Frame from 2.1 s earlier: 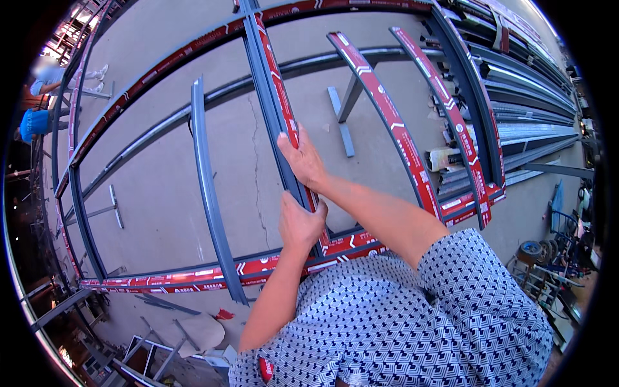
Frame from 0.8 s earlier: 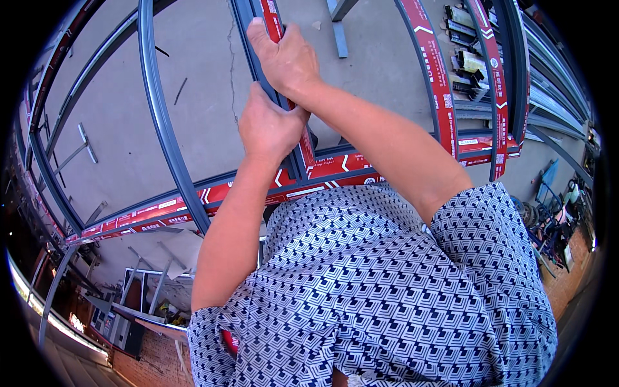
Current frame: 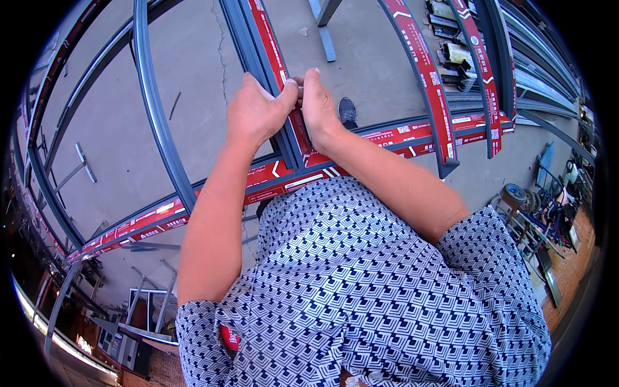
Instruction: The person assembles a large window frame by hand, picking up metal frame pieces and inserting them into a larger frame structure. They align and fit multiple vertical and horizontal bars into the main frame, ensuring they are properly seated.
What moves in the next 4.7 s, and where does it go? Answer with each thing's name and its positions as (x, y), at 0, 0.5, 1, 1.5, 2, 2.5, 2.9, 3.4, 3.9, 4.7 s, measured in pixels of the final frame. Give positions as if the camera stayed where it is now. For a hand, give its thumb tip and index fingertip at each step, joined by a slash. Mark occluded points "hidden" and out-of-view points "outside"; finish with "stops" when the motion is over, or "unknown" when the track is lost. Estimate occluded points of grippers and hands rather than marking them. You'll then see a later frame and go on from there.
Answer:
grey metal strip with red printed film: (265, 31) (276, 30) (272, 21) (271, 15) (262, 10) (260, 14) (257, 7) outside (262, 6) (265, 21)
left hand: (295, 85)/(261, 88) (299, 77)/(266, 90) (299, 75)/(268, 87) (299, 78)/(272, 88) (300, 91)/(273, 101) (299, 99)/(271, 111) (298, 101)/(273, 110) (302, 104)/(273, 114) (299, 98)/(272, 107) (291, 71)/(258, 68)
right hand: (312, 66)/(285, 85) (310, 77)/(299, 93) (312, 77)/(300, 95) (310, 66)/(288, 89) outside unknown

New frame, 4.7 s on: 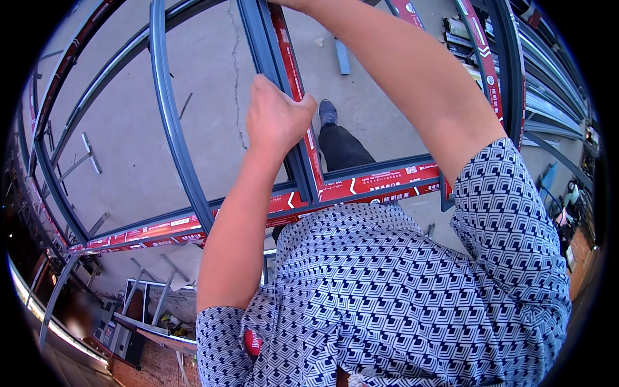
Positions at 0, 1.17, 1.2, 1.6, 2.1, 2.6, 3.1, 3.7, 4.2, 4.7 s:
grey metal strip with red printed film: (283, 41) (286, 47) (286, 48) (279, 41) (268, 18) (272, 19) (271, 16) (268, 8) (274, 17) (265, 23)
left hand: (307, 98)/(274, 92) (297, 74)/(253, 61) (301, 71)/(257, 61) (304, 71)/(258, 59) (313, 65)/(266, 58) (315, 64)/(266, 54) (313, 65)/(267, 55) (301, 39)/(254, 37) (301, 38)/(256, 36) (269, 98)/(229, 86)
right hand: outside outside outside outside (258, 1)/outside outside outside outside outside (259, 21)/(283, 21)

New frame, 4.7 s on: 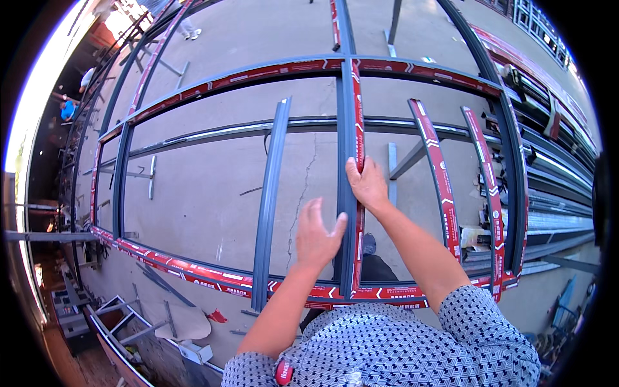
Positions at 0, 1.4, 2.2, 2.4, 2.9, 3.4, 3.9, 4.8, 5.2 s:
grey metal strip with red printed film: (359, 169) (361, 182) stops
grey metal strip with red printed film: (268, 198) (269, 193) (312, 183) (326, 220) (327, 162) (351, 186) (361, 160) (371, 182) (365, 185)
left hand: (341, 217)/(318, 198) (270, 242)/(277, 248) (259, 251)/(253, 241) (238, 250)/(237, 238) (303, 206)/(283, 181) (338, 205)/(353, 179) (317, 219)/(307, 222) (348, 245)/(334, 235) (352, 244)/(336, 242)
right hand: (350, 160)/(363, 164) (349, 205)/(363, 202) (353, 211)/(362, 176) (375, 212)/(375, 190) (367, 243)/(375, 244) (390, 268)/(403, 266) (403, 207)/(425, 188) (365, 201)/(376, 181) (360, 197)/(372, 180)

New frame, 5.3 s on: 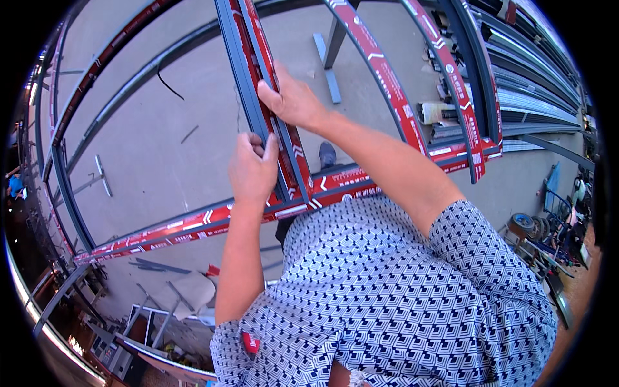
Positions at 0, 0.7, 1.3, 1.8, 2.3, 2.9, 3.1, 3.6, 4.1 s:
grey metal strip with red printed film: (269, 75) (271, 82) (270, 81) (262, 62) (260, 61) (257, 64) (260, 63) (281, 56) (278, 57)
left hand: (275, 140)/(259, 146) (273, 140)/(261, 146) (273, 141)/(264, 147) (272, 145)/(263, 151) (271, 146)/(264, 153) (270, 147)/(263, 153) (273, 148)/(266, 154) (287, 136)/(280, 144) (295, 137)/(286, 142)
right hand: (262, 84)/(275, 69) (255, 85)/(280, 65) (255, 80)/(274, 68) (257, 83)/(276, 64) (255, 85)/(274, 64) (254, 86)/(275, 65) (255, 86)/(277, 64) (265, 77)/(282, 67) (266, 81)/(282, 80)

